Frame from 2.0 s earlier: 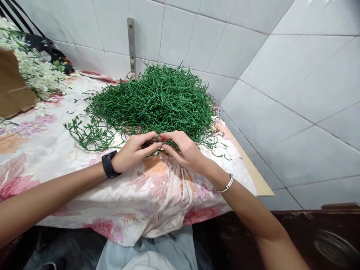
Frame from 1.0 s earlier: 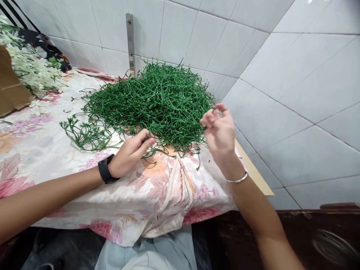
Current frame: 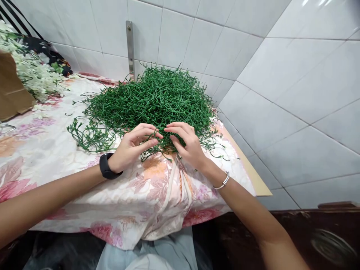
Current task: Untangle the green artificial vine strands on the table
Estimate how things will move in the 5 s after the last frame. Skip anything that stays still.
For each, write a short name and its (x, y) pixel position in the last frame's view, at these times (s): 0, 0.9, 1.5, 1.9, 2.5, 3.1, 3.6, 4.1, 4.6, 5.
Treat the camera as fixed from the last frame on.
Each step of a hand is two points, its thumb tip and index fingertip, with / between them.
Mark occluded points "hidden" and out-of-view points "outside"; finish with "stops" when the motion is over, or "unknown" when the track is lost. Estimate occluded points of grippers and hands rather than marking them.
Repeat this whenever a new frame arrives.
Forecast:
green artificial vine strand: (153, 146) (156, 146) (158, 146) (155, 149) (154, 153) (155, 152) (157, 150) (142, 150) (140, 145) (141, 144)
left hand: (159, 142)/(162, 138) (161, 150)/(163, 145) (162, 149)/(163, 143) (160, 141)/(158, 139) (161, 141)/(156, 145) (161, 142)/(154, 150) (161, 145)/(152, 153) (148, 131)/(144, 140) (144, 131)/(147, 129) (150, 129)/(153, 123)
right hand: (175, 136)/(165, 131) (163, 148)/(163, 143) (165, 147)/(164, 140) (165, 144)/(161, 140) (163, 146)/(160, 145) (165, 143)/(161, 143) (167, 145)/(162, 137) (213, 109)/(218, 107) (178, 132)/(175, 120) (182, 132)/(179, 119)

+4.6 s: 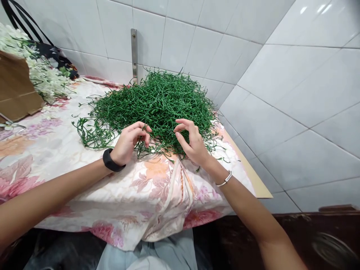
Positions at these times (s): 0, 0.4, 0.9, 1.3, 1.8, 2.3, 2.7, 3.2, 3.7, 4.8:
green artificial vine strand: (143, 146) (144, 145) (147, 147) (151, 147) (152, 143) (152, 146) stops
left hand: (147, 133)/(150, 130) (153, 130)/(156, 125) (154, 132)/(160, 131) (155, 136)/(159, 131) (163, 146)/(156, 136) (153, 139)/(158, 139) (162, 147)/(161, 138) (160, 145)/(160, 138) (160, 145)/(160, 139) (157, 148)/(156, 145)
right hand: (180, 134)/(177, 122) (183, 134)/(181, 122) (158, 152)/(154, 147) (163, 147)/(161, 146) (172, 138)/(169, 137) (167, 145)/(168, 137) (168, 145)/(164, 138) (167, 147)/(163, 142) (168, 146)/(163, 141) (165, 150)/(161, 146)

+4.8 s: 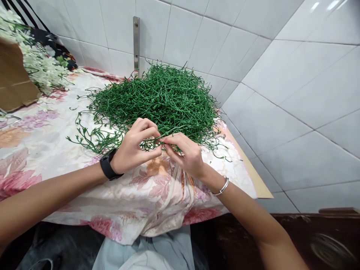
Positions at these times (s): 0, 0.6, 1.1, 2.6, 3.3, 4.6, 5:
green artificial vine strand: (156, 143) (162, 147) (166, 151) (167, 141) (163, 127) (156, 129) (164, 137)
left hand: (159, 145)/(159, 142) (164, 142)/(162, 142) (168, 151)/(164, 153) (172, 144)/(168, 148) (166, 132)/(161, 130) (162, 121)/(156, 131) (166, 136)/(152, 143)
right hand: (167, 147)/(163, 143) (172, 143)/(166, 142) (173, 146)/(183, 157) (177, 128)/(190, 142) (176, 120)/(177, 127) (165, 126)/(164, 123) (168, 127)/(175, 140)

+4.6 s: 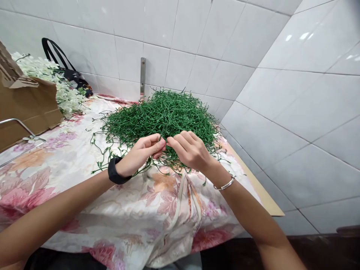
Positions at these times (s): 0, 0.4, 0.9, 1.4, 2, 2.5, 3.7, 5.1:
green artificial vine strand: (162, 149) (169, 155) (169, 155) (166, 156) (157, 160) (152, 146) (161, 150) (163, 154)
left hand: (168, 141)/(162, 150) (171, 154)/(159, 160) (172, 154)/(163, 161) (171, 153)/(165, 162) (168, 157)/(163, 165) (158, 144)/(160, 135) (167, 157)/(170, 138) (169, 158)/(166, 151)
right hand: (170, 145)/(169, 142) (172, 146)/(179, 157) (174, 135)/(183, 153) (172, 130)/(180, 151) (208, 113)/(207, 134) (186, 135)/(178, 133) (169, 158)/(167, 149) (173, 153)/(169, 154)

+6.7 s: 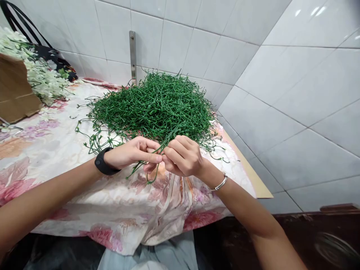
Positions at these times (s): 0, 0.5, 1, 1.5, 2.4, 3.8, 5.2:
green artificial vine strand: (157, 152) (161, 150) (162, 150) (162, 148) (165, 147) (149, 147) (146, 145)
left hand: (164, 159)/(162, 165) (166, 152)/(161, 160) (167, 158)/(161, 166) (165, 155)/(158, 163) (169, 150)/(159, 159) (144, 131)/(150, 127) (158, 138)/(150, 112)
right hand: (166, 156)/(167, 158) (167, 134)/(171, 154) (163, 134)/(176, 155) (168, 129)/(180, 151) (175, 127)/(184, 145) (178, 121)/(174, 119) (166, 137)/(157, 131)

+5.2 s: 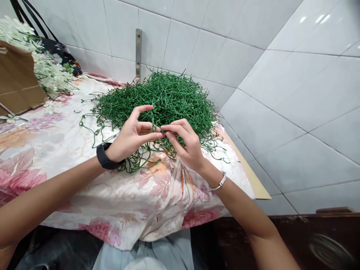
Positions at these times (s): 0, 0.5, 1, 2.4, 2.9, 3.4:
green artificial vine strand: (151, 141) (153, 141) (153, 141) (150, 152) (161, 150) (160, 150)
left hand: (163, 135)/(155, 109) (160, 133)/(159, 103) (162, 133)/(162, 127) (164, 134)/(154, 143) (167, 138)/(158, 150) (168, 132)/(165, 143)
right hand: (170, 134)/(162, 128) (169, 133)/(163, 132) (171, 133)/(166, 131) (164, 147)/(163, 148) (175, 126)/(178, 150) (179, 114)/(184, 141)

